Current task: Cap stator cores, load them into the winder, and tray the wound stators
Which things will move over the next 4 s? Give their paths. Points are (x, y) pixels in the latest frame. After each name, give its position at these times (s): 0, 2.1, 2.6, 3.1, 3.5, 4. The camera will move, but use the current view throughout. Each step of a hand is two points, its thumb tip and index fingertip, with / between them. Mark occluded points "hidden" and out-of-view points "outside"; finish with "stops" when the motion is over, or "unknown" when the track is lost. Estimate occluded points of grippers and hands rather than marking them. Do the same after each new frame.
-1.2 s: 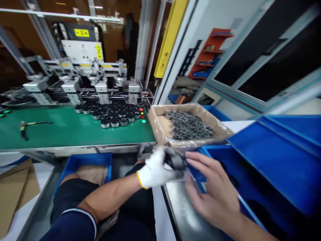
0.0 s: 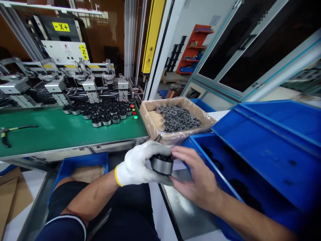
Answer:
steel stator core: hidden hidden hidden (162, 141) (142, 150) (152, 158)
black plastic end cap: hidden hidden hidden hidden (187, 133) (159, 161)
left hand: (173, 190)/(171, 152) (146, 111)/(146, 103) (164, 127)/(166, 126) (154, 137)/(161, 127) (129, 145)/(147, 136) (167, 183)/(159, 138)

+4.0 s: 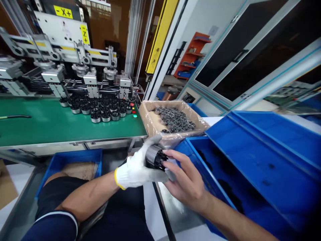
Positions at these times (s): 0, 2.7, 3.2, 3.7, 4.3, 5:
steel stator core: (153, 156) hidden (160, 155) (147, 149) (151, 157) (149, 160)
black plastic end cap: (160, 159) hidden (163, 154) (155, 154) (145, 155) (144, 158)
black plastic end cap: hidden hidden hidden (178, 149) (162, 161) (157, 165)

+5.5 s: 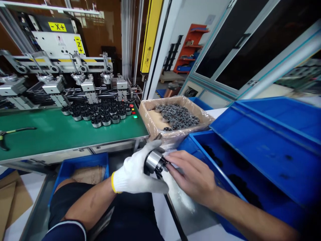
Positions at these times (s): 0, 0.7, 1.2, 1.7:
steel stator core: (153, 161) (155, 166) (167, 166) (178, 166)
left hand: (164, 187)/(160, 143) (164, 185)/(164, 152) unknown
right hand: (168, 163)/(164, 162) (169, 164)/(167, 168) (181, 150)/(181, 149) (178, 151)/(177, 145)

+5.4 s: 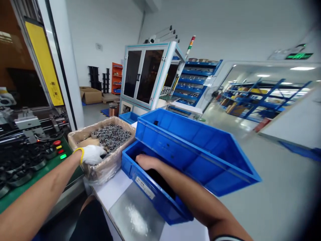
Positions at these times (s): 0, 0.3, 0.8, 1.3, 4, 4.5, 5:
steel stator core: hidden (101, 144) (41, 213) (58, 217) (59, 226) (38, 228) (70, 222)
black plastic end cap: hidden hidden (124, 144) (67, 221) (68, 219) (48, 221) (61, 228)
right hand: (135, 170)/(139, 169) (137, 169)/(140, 166) (118, 150)/(124, 139) (80, 221)/(66, 212) unknown

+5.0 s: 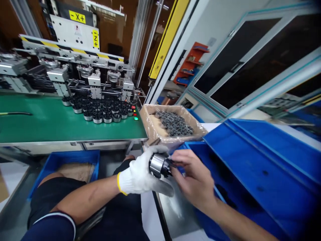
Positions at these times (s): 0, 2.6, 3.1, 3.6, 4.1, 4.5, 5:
steel stator core: (157, 165) hidden hidden hidden (149, 161) (156, 166) (154, 170)
black plastic end cap: (167, 167) (162, 169) (165, 174) (168, 173) (159, 169) (162, 171) (159, 177)
right hand: (178, 164)/(176, 161) (164, 171)/(167, 165) (169, 176)/(166, 172) (174, 177)/(169, 168) (173, 175)/(172, 169) (172, 170)/(169, 167) (171, 182)/(162, 176)

